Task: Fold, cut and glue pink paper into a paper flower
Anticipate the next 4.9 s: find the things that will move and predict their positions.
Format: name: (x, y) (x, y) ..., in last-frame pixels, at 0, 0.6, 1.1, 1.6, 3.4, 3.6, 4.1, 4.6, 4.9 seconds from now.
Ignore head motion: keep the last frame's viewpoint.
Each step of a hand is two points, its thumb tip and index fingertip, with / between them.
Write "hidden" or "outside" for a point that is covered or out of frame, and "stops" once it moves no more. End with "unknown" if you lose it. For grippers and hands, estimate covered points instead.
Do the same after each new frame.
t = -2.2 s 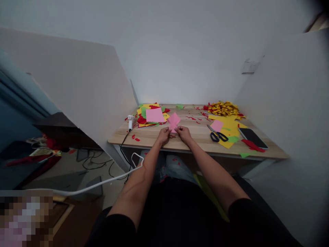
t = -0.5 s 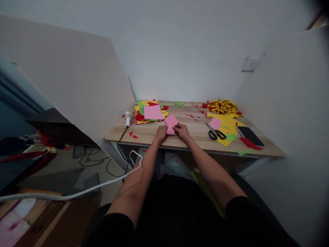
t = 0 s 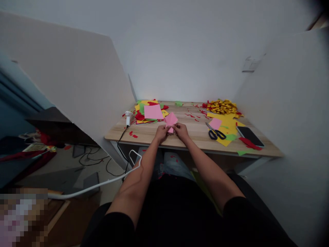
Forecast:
right hand: (171, 125)/(171, 124) (172, 125)/(172, 124) (172, 125)/(172, 124) (172, 124)/(172, 123) (170, 127)/(170, 126) (170, 127)/(170, 127) (172, 125)/(172, 125) (173, 124)/(173, 123) (178, 123)/(178, 122)

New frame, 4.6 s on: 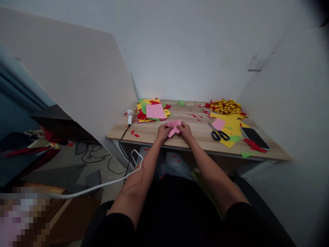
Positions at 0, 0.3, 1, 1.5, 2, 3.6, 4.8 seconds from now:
folded pink paper: (174, 127) (178, 125) (175, 127) (174, 126) (176, 127) (175, 124) (182, 125)

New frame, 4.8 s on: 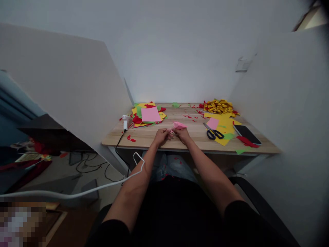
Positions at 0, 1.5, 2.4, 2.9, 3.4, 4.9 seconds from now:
folded pink paper: (177, 127) (171, 128) stops
left hand: (171, 130)/(172, 130) (171, 133)/(169, 132) (170, 133)/(168, 132) (170, 134)/(168, 133) (171, 134)/(169, 133) (167, 129)/(166, 127)

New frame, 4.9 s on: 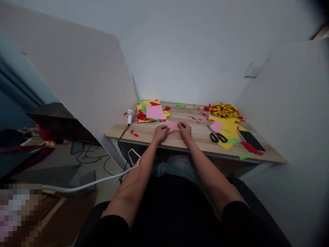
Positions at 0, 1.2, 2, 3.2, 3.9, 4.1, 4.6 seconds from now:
folded pink paper: (172, 126) (173, 130) (173, 127) (174, 132) (173, 133) stops
right hand: (177, 123)/(178, 121) (177, 122)/(177, 123) (173, 127)/(172, 126) (174, 126)/(173, 125) (172, 128)/(171, 128) stops

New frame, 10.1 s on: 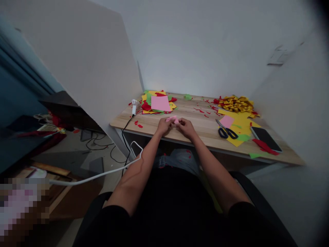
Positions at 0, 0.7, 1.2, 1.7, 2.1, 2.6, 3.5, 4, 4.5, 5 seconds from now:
folded pink paper: (175, 121) (176, 121) (179, 127) (177, 127) (178, 129) (177, 128) (177, 128) stops
left hand: (174, 118)/(174, 121) (172, 122)/(173, 118) (175, 125)/(177, 122) (172, 129)/(176, 126) (173, 131)/(178, 128) (172, 130)/(176, 127) (172, 131)/(177, 128) (171, 131)/(179, 129) (172, 133)/(178, 131) (168, 134)/(178, 132)
right hand: (175, 123)/(175, 124) (180, 122)/(180, 119) (180, 126)/(179, 126) (183, 131)/(177, 125) (184, 133)/(178, 129) (184, 134)/(177, 127) (184, 134)/(177, 127) (184, 134)/(177, 127) (184, 135)/(178, 127) (189, 136)/(184, 129)

